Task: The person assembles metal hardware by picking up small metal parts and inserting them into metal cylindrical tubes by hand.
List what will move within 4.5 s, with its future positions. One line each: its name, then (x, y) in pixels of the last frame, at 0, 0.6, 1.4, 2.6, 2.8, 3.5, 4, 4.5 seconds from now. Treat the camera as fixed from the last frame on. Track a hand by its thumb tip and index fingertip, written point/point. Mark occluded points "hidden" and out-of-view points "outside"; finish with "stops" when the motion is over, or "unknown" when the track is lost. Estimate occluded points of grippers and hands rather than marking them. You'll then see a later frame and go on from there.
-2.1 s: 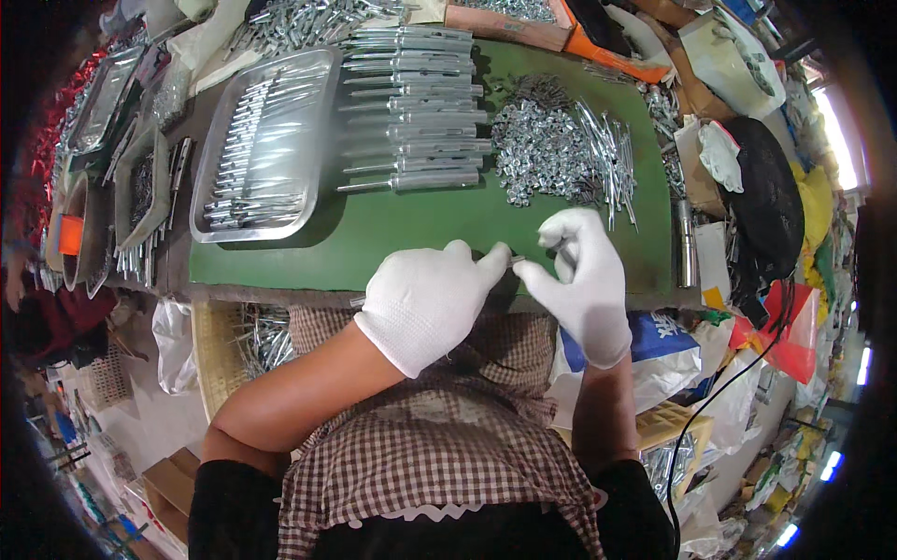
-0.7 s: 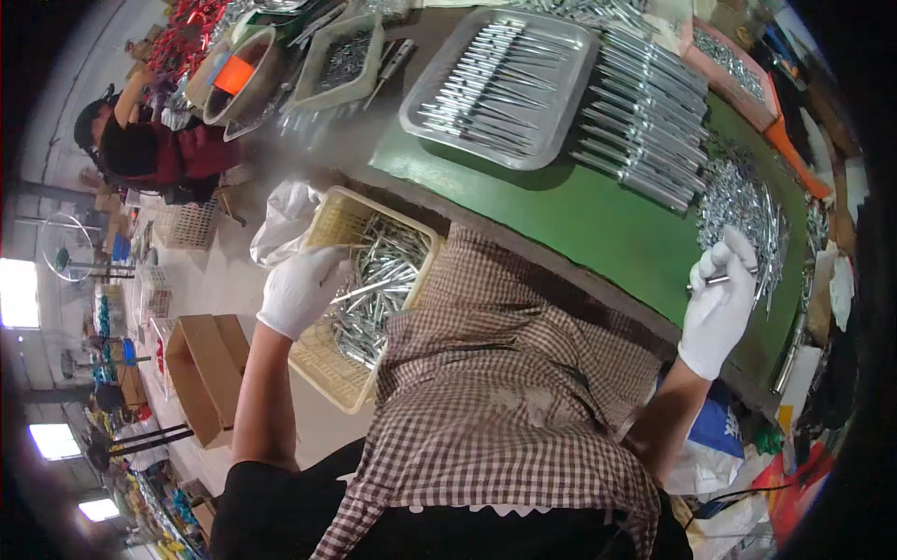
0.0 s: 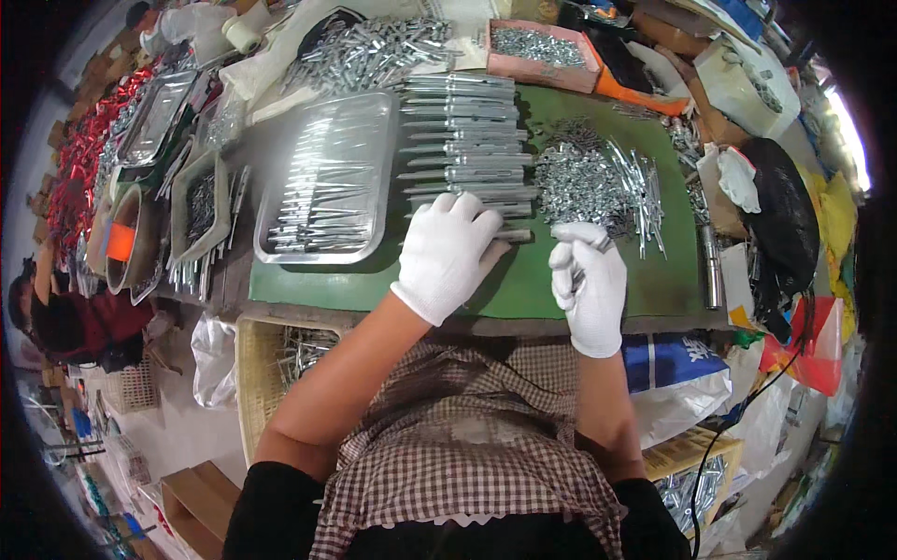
metal rod tool: (597, 248) (585, 268) (580, 280) (589, 279) (625, 219) (570, 295) (584, 287) (588, 280)
metal tube with pin: (493, 235) (518, 280) (531, 294) (539, 291) (546, 292) (534, 295) (534, 293) (520, 295)
left hand: (494, 244)/(492, 222) (504, 301)/(517, 263) (516, 304)/(534, 285) (525, 302)/(532, 290) (526, 300)/(538, 288) (526, 304)/(537, 285) (514, 307)/(540, 284) (513, 307)/(531, 288)
right hand: (580, 241)/(559, 231) (568, 267)/(543, 265) (566, 278)/(563, 302) (565, 279)/(569, 266) (606, 223)/(613, 215) (563, 299)/(565, 287) (559, 298)/(573, 276) (570, 262)/(562, 283)

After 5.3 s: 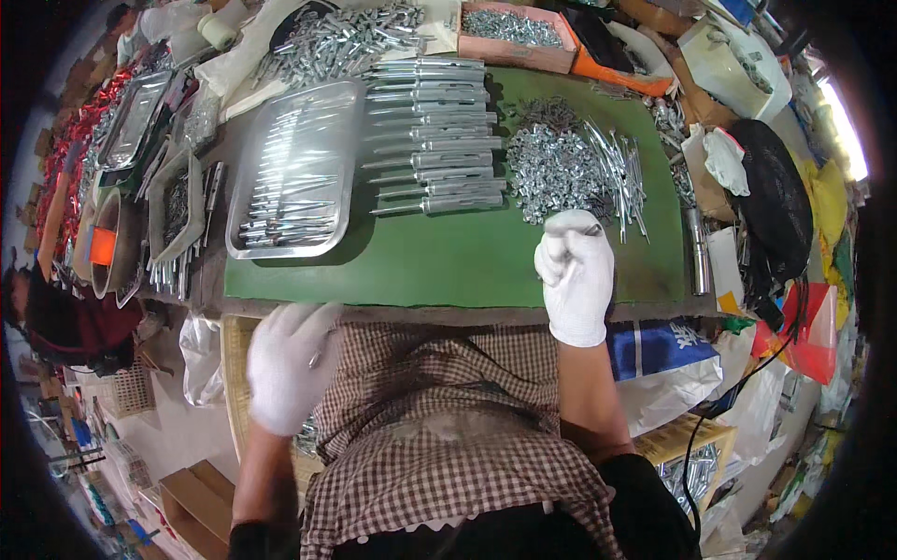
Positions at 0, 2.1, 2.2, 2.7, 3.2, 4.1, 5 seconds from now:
metal rod tool: (590, 231) (560, 271) (561, 270) (581, 162) (562, 258) (559, 231) (574, 248)
metal tube with pin: (450, 204) (493, 278) (494, 278) (522, 281) stops
left hand: (338, 333)/(336, 307) (485, 286)/(502, 264) (485, 286)/(502, 265) (492, 295)/(517, 274) (500, 291)/(516, 272) (505, 289)/(515, 274) (493, 294)/(518, 269)
right hand: (577, 224)/(551, 227) (534, 277)/(532, 268) (534, 277)/(532, 268) (578, 169)/(580, 164) (544, 262)/(540, 243) (547, 237)/(553, 225) (548, 244)/(549, 257)

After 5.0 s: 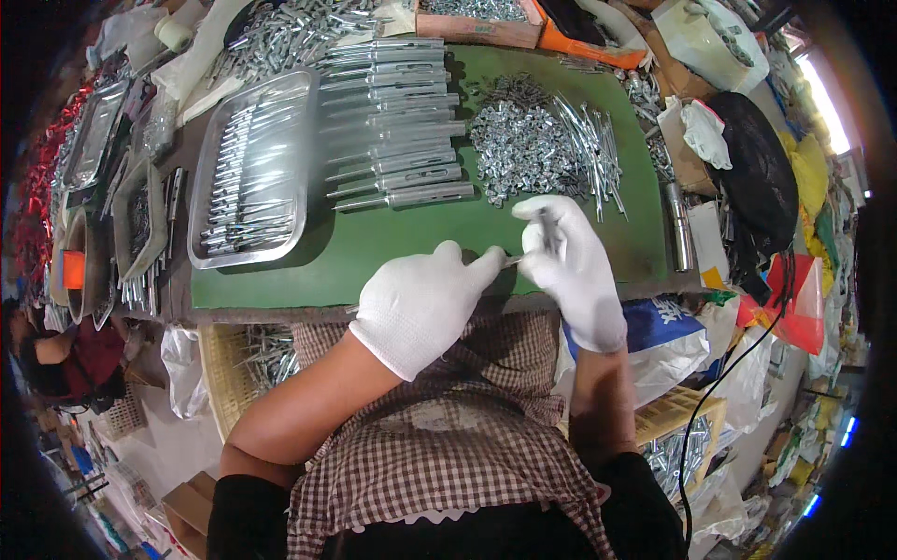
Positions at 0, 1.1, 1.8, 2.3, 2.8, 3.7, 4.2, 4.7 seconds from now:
metal rod tool: (549, 232) (555, 228) (552, 236) (535, 244) (542, 252) (465, 119) (525, 193) (508, 241)
metal tube with pin: (493, 266) (266, 388) hidden hidden hidden hidden hidden hidden
metal tube with pin: (416, 196) (416, 196) (436, 228) (470, 256) (469, 262) (490, 271) stops
left hand: (466, 284)/(491, 257) (282, 375)/(271, 350) (431, 237)/(434, 212) (455, 278)/(469, 239) (455, 273)/(481, 249) (462, 281)/(485, 263) stops
right hand: (521, 230)/(523, 244) (573, 201)/(540, 221) (539, 219)/(506, 207) (520, 242)/(493, 239) (511, 259)/(512, 252) (477, 133)/(479, 126) (511, 205)/(506, 183) (504, 253)/(504, 241)

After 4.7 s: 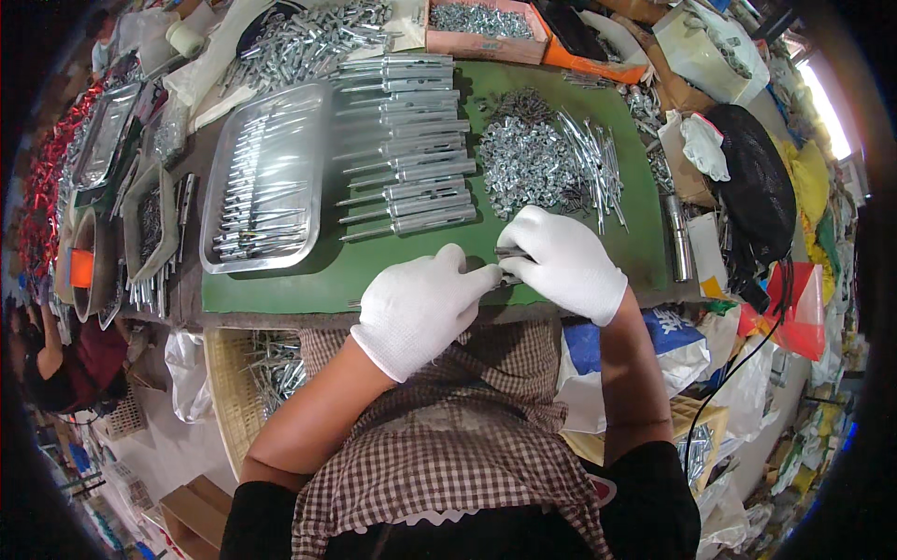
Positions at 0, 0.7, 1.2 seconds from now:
metal rod tool: (512, 252) (547, 226) (539, 233)
right hand: (508, 264)/(508, 252) (526, 231)/(527, 222) (524, 237)/(531, 228)

